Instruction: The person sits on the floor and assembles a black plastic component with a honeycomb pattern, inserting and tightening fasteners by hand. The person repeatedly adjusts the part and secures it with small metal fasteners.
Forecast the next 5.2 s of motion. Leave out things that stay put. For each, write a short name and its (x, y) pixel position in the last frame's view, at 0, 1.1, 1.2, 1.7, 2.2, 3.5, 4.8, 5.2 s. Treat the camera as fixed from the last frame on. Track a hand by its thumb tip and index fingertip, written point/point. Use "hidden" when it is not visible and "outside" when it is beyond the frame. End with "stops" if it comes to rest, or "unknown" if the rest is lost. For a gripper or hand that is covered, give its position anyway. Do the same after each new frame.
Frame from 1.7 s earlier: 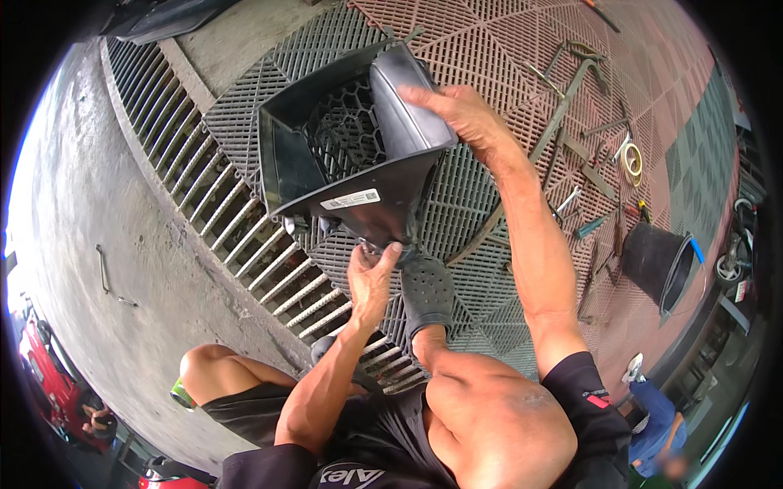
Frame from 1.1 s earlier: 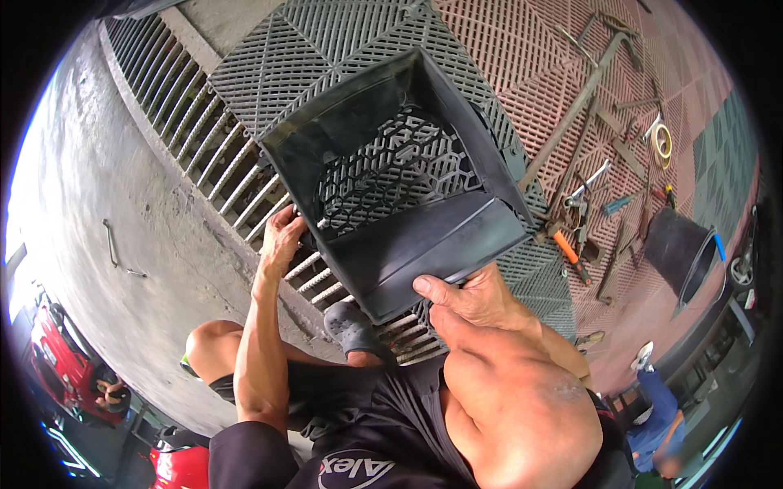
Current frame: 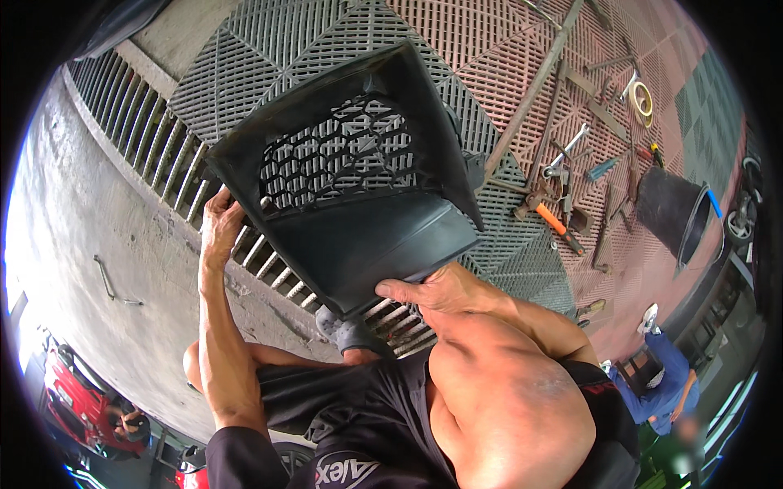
black plastic housing with honeycomb grille: (345, 174) (313, 139) (313, 139) (266, 147) (309, 126) (323, 122) (311, 127) (306, 119)
small silver combination wrench: hidden (211, 253) hidden hidden hidden (332, 210) (331, 228) (320, 219)
left hand: (249, 193)/(254, 192) (194, 252)/(223, 234) (228, 235)/(251, 215) (186, 183)/(195, 175) (191, 153)/(209, 134) (321, 222)/(318, 215) (327, 246)/(324, 233) (312, 239)/(311, 229)
right hand: (384, 288)/(375, 276) (438, 168)/(432, 190) (423, 153)/(423, 179) (330, 201)/(334, 217) (344, 178)/(354, 196) (348, 202)/(344, 208) (343, 213)/(340, 209) (333, 205)/(333, 208)

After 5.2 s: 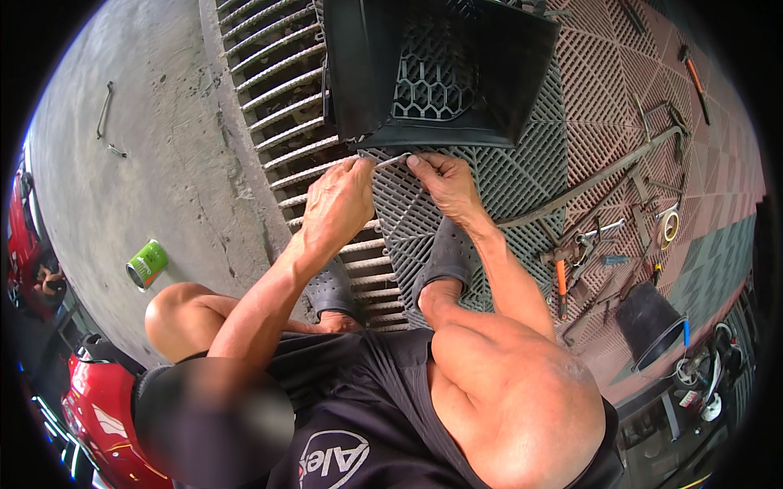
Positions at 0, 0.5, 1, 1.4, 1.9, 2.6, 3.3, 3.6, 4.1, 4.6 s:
small silver combination wrench: (384, 164) (402, 178) (405, 177) (408, 175) (419, 165) (366, 203) (375, 169) (380, 178) (427, 173) (438, 169)
left hand: (366, 178)/(368, 168) (413, 186)/(423, 186) (417, 178)/(425, 181) (423, 180)/(415, 188) (450, 156)/(456, 160) (373, 218)/(378, 225) (363, 179)/(348, 186) (376, 186)/(377, 203) (444, 177)/(452, 181) (452, 162)/(470, 181)
right hand: (409, 159)/(400, 161) (412, 168)/(404, 174) (406, 168)/(403, 177) (429, 151)/(423, 166) (458, 143)/(456, 147) (436, 163)/(431, 169) (405, 165)/(395, 169) (414, 169)/(396, 170) (445, 158)/(425, 164) (515, 162)/(498, 170)

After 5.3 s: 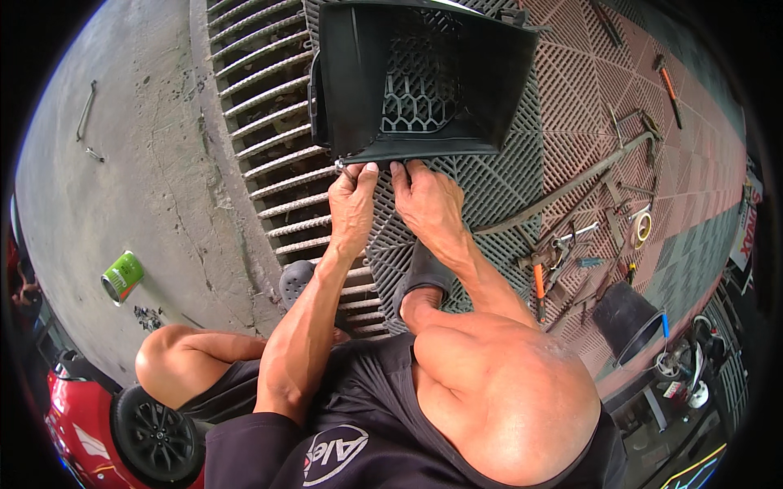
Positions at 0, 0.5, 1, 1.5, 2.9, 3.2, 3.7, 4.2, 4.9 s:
small silver combination wrench: (349, 175) (347, 175) (349, 176) (354, 173) (381, 171) (368, 177) (359, 177) (358, 178) (452, 60)
left hand: (370, 167)/(378, 159) (375, 165)/(382, 161) (375, 166)/(383, 160) (382, 167)/(389, 160) (404, 171)/(411, 174) (395, 168)/(397, 185) (389, 170)/(389, 184) (381, 173)/(386, 181) (436, 70)/(431, 58)
right hand: (395, 168)/(407, 180) (399, 173)/(409, 181) (398, 165)/(407, 178) (401, 172)/(412, 183) (418, 171)/(432, 185) (417, 170)/(429, 189) (411, 170)/(419, 189) (412, 188)/(412, 203) (511, 68)/(523, 106)

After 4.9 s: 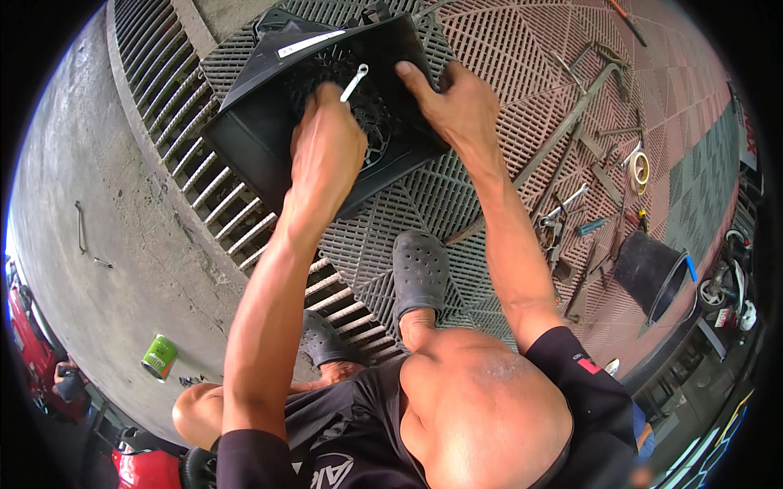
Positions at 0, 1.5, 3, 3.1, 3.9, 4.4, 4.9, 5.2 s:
small silver combination wrench: (350, 88) (350, 67) (281, 92) (278, 91) (328, 54) (329, 65) (326, 59) (324, 55)
left hand: (337, 107)/(330, 95) (348, 93)/(341, 84) (329, 80)/(321, 89) (327, 81)/(321, 87) (322, 51)/(301, 44) (331, 88)/(319, 72) (318, 65)/(301, 67) (307, 61)/(307, 56)
right hand: (410, 68)/(447, 99) (393, 66)/(410, 92) (389, 79)/(410, 100) (389, 76)/(410, 98) stops

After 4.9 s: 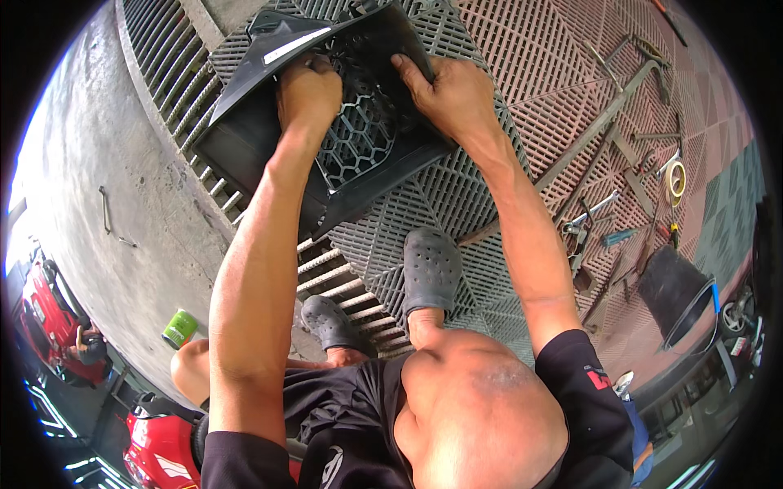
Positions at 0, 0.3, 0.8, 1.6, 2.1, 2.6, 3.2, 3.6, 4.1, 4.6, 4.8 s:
left hand: (323, 56)/(308, 58) (313, 52)/(313, 47) (312, 43)/(314, 41) (316, 46)/(297, 39) (317, 68)/(312, 61) (314, 61)/(319, 63) (302, 57)/(304, 53) (310, 42)/(318, 36) (321, 69)/(315, 65) (311, 56)/(301, 49) (301, 50)/(303, 51)
right hand: (392, 65)/(422, 87) (392, 64)/(420, 83) (393, 65)/(423, 84) (347, 77)/(361, 45) (339, 87)/(362, 45) (344, 82)/(362, 45) (342, 85)/(361, 46) (345, 83)/(361, 46) (339, 84)/(362, 45) (345, 80)/(361, 46) (346, 86)/(361, 48)

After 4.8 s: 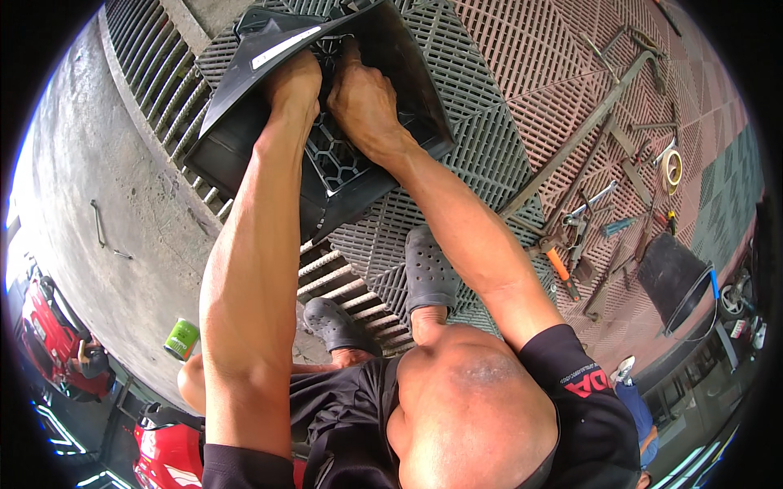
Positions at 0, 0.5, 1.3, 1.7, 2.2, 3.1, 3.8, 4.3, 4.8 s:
small silver combination wrench: (328, 39) (328, 52) (332, 43) (334, 38) (330, 57) (333, 37) (330, 52) (327, 65) (318, 76)
left hand: (295, 48)/(297, 49) (319, 66)/(304, 63) (309, 56)/(299, 55) (297, 41)/(302, 43) (331, 81)/(318, 81) (300, 41)/(311, 36) (325, 90)/(328, 87) (313, 78)/(309, 78) (337, 87)/(329, 90)
right hand: (343, 84)/(358, 44) (341, 85)/(362, 41) (344, 87)/(362, 47) (342, 83)/(361, 44) (337, 81)/(359, 45) (340, 82)/(358, 47) (341, 85)/(358, 40) (350, 88)/(356, 62) (331, 106)/(332, 116)

